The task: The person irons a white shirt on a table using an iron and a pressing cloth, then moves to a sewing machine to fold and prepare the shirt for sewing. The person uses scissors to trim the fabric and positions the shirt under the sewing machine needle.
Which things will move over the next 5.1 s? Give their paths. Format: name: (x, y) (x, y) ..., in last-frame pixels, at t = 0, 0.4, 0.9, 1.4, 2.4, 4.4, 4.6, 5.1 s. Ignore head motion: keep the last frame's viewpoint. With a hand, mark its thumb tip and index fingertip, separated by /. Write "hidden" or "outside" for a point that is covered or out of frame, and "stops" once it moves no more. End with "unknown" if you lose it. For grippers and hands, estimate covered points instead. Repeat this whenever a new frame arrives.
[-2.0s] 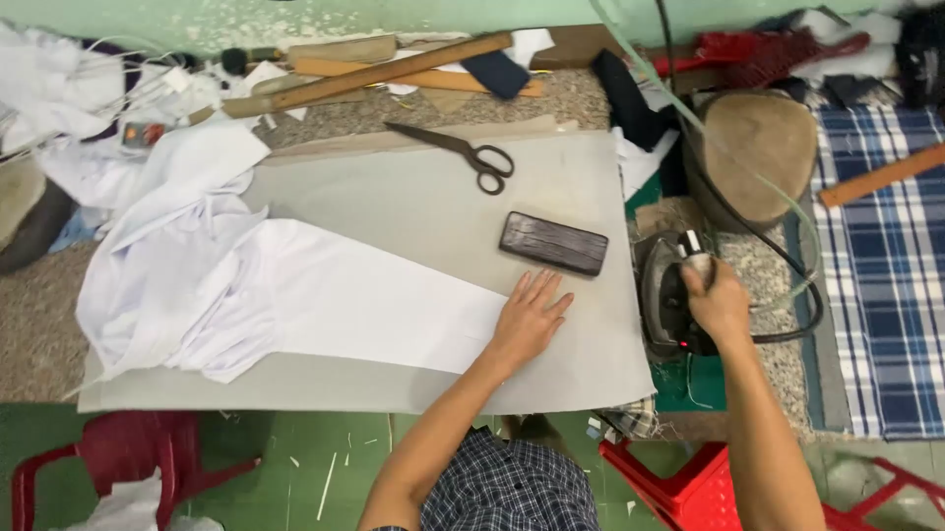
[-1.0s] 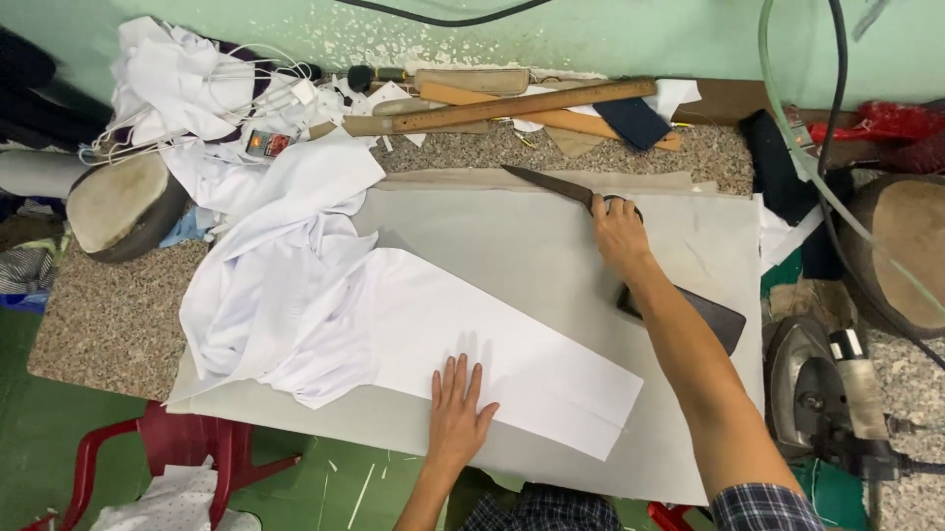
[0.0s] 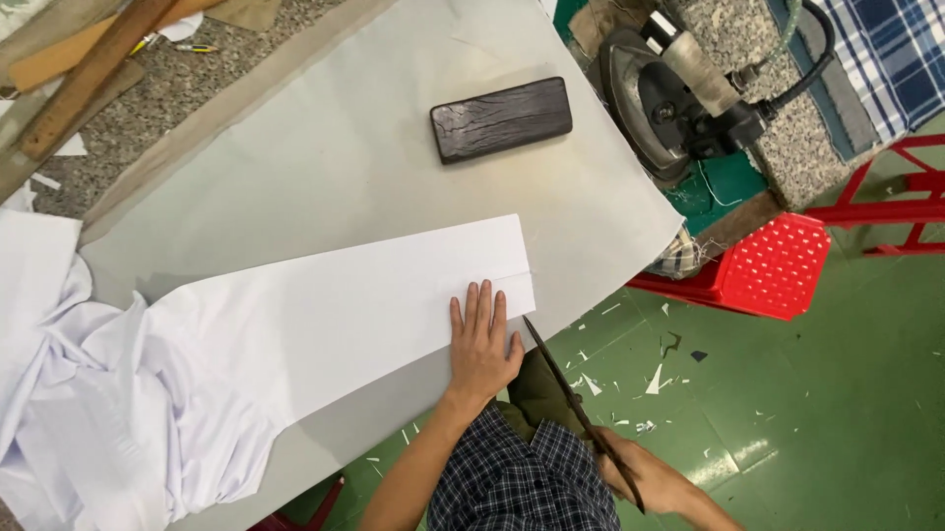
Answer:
white shirt: (177, 391) (177, 391) (177, 391) (177, 391) (177, 391) outside outside outside
large tailor's scissors: (579, 409) (561, 380) (547, 360) (550, 348) (540, 308) (220, 158) stops
left hand: (515, 330)/(502, 293) (518, 309)/(520, 304) (522, 311)/(522, 308) (523, 311)/(522, 308) (519, 315)/(523, 308) outside outside outside
right hand: (592, 455)/(575, 449) (570, 438)/(557, 423) (542, 412)/(537, 401) (554, 403)/(542, 396) (540, 350)/(532, 360) (603, 280)/(642, 257) (593, 386)/(618, 352) outside

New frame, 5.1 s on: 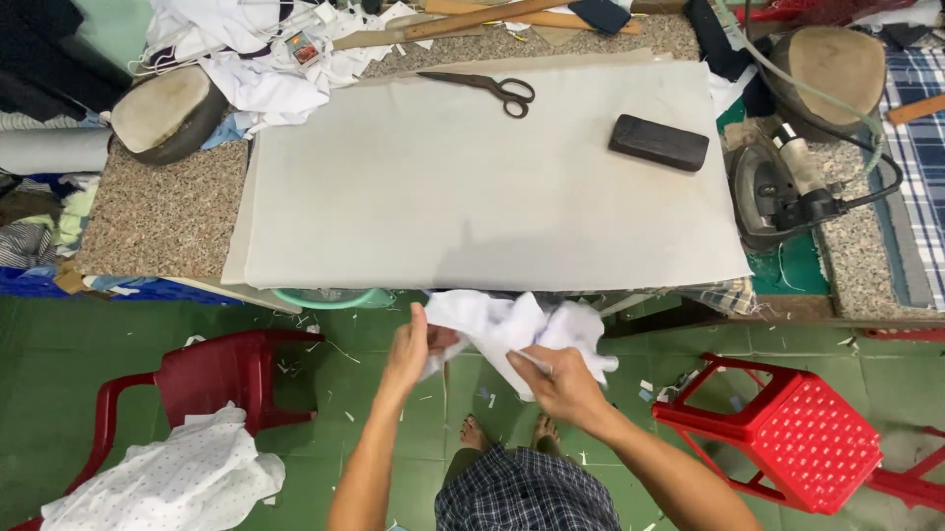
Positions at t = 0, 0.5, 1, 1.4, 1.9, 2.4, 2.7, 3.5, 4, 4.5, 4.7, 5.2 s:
white shirt: (509, 332) (490, 380) (355, 265) (387, 229) (417, 229) (392, 212) (392, 212) (385, 210) (373, 166) (383, 188) (385, 195) (375, 196)
steam iron: (780, 189) (780, 189) (780, 189) (780, 189) (780, 189) (780, 189) (775, 180) (622, 155) (635, 154) stops
left hand: (419, 309)/(448, 337) (395, 350)/(392, 365) (354, 148)/(299, 172) (451, 109)/(417, 121) (472, 147)/(451, 142) (487, 160)/(473, 137) (492, 165)/(475, 133) (481, 177)/(461, 151) (447, 132)/(420, 142) (437, 110)/(404, 113) (452, 126)/(423, 127) (445, 129)/(424, 133)
right hand: (512, 360)/(518, 376) (412, 355)/(430, 339) (459, 344)/(454, 347) (499, 349)/(497, 348) (589, 329)/(594, 318) (795, 200)/(815, 182) (773, 164)/(783, 168) (608, 140)/(629, 124) (511, 226)/(517, 189) (503, 258)/(508, 268) (517, 241)/(529, 246) (457, 170)/(453, 144)

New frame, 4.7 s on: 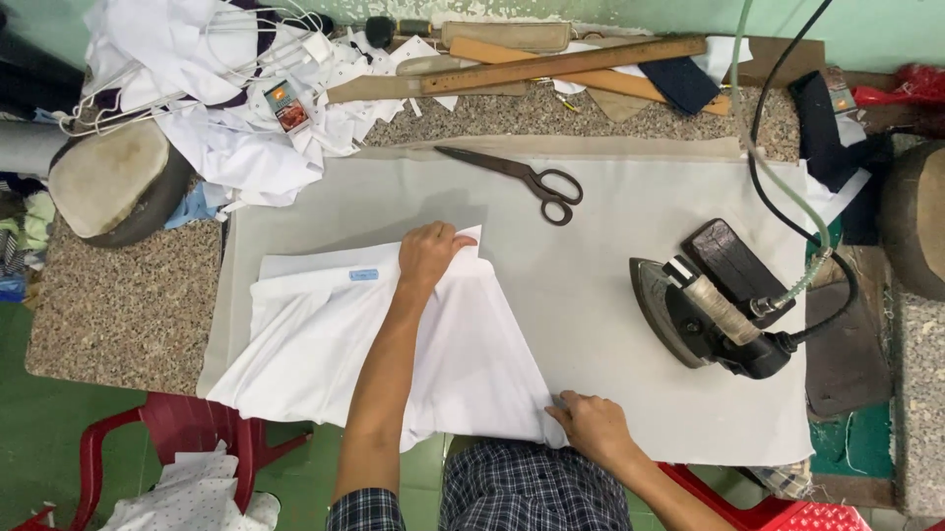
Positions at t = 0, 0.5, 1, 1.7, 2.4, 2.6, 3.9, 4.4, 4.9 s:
steam iron: (706, 317) (706, 317) (706, 317) (706, 317) (706, 317) (706, 317) (683, 315) (563, 293) (571, 251)
left hand: (478, 243)/(442, 246) (468, 235)/(442, 238) (488, 269)/(471, 213) (484, 266)/(474, 211) (488, 266)/(477, 210) (490, 266)/(479, 210) (484, 261)/(475, 209) (486, 255)/(470, 205) (486, 262)/(484, 211)
right hand: (547, 408)/(560, 406) (481, 307)/(477, 269) (564, 300)/(560, 270) (648, 360)/(638, 340) (545, 450)/(534, 443) (574, 484)/(576, 493) (663, 302)/(676, 274) (544, 288)/(556, 262) (555, 233)/(574, 209)

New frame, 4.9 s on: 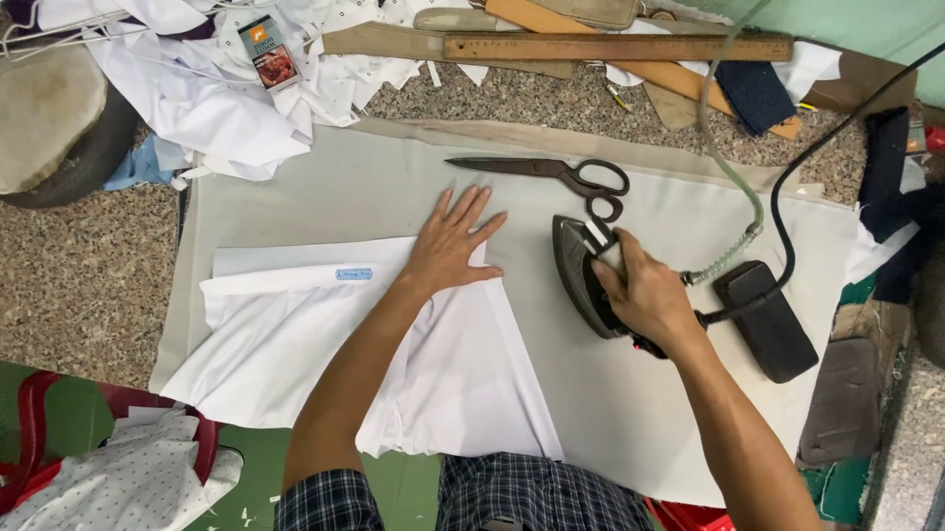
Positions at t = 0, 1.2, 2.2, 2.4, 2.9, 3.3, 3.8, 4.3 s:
steam iron: (605, 283) (562, 323) (720, 349) (715, 353) (559, 335) (548, 322) (552, 321) (545, 322)
right hand: (597, 269)/(620, 239) (533, 332)/(559, 316) (707, 399)/(760, 362) (717, 344)/(741, 321) (534, 342)/(546, 304) (519, 332)/(544, 306) (524, 331)/(553, 311) (514, 329)/(542, 312)

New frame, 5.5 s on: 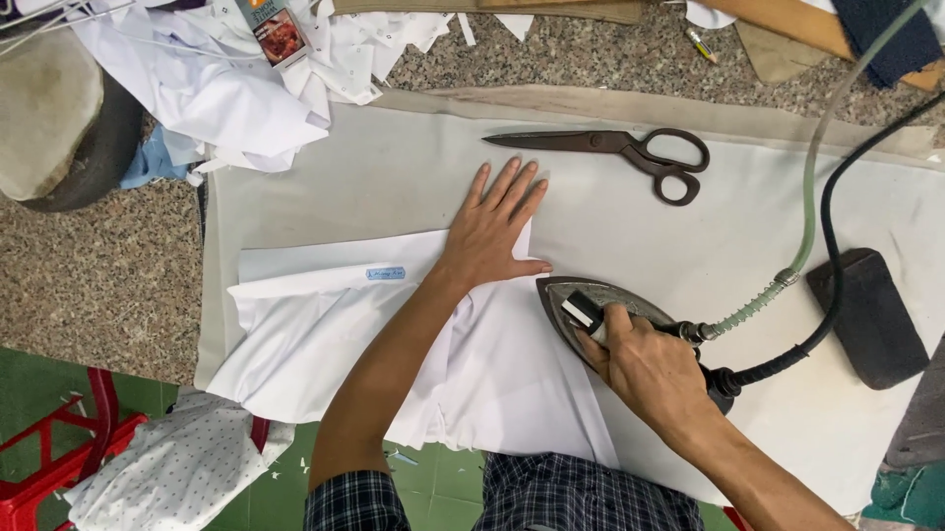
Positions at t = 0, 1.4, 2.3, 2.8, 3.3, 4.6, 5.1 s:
steam iron: (620, 332) (610, 331) (808, 414) stops
large tailor's scissors: (620, 143) (620, 143) (620, 143) (620, 143) (620, 143) (620, 143) (632, 115)
dark wooden pressing block: (867, 317) (867, 317) (862, 311) (618, 312) (591, 300) (691, 276) (772, 264)
left hand: (551, 270)/(549, 184) (554, 269)/(550, 181) (552, 267)/(548, 181) (551, 274)/(546, 184) (552, 271)/(548, 182) (551, 273)/(547, 184) (606, 184)/(607, 115)
right hand: (582, 341)/(617, 325) (569, 339)/(598, 326) (834, 324)/(909, 272) (595, 323)/(576, 287) (572, 328)/(550, 295) (674, 308)/(656, 267) (790, 359)/(799, 320)

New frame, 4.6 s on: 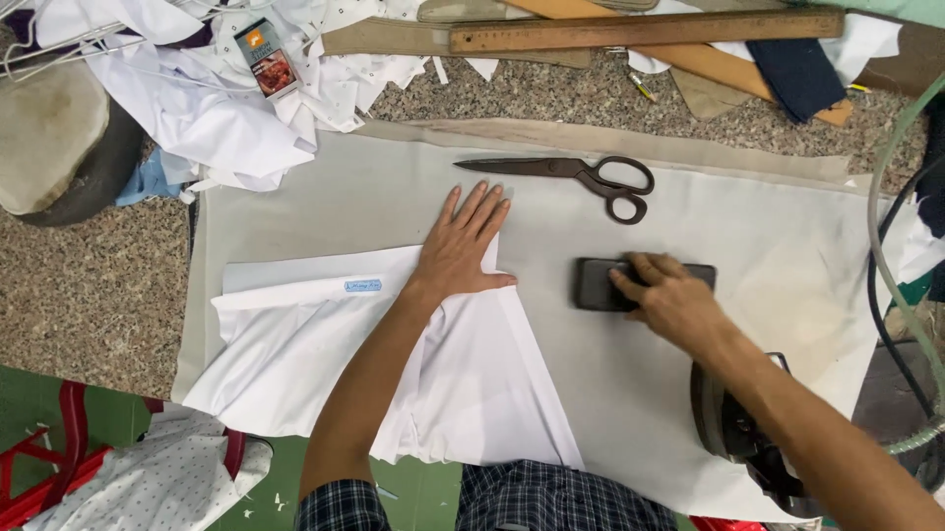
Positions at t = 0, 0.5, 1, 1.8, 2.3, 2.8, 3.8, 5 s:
white shirt: (376, 361) (376, 361) (395, 371) outside outside outside outside (265, 310)
steam iron: (750, 428) (750, 428) (799, 390) (811, 441) stops
large tailor's scissors: (576, 168) (583, 143) (595, 140) stops
dark wooden pressing block: (644, 286) (699, 276) stops
left hand: (516, 283)/(510, 202) (562, 202)/(561, 143) (471, 284)/(444, 267) outside outside outside outside (305, 457)/(326, 438)
right hand: (630, 317)/(613, 279) (725, 354)/(728, 317) (801, 408)/(842, 382) outside outside outside (496, 377)/(494, 333) (418, 392)/(413, 330)

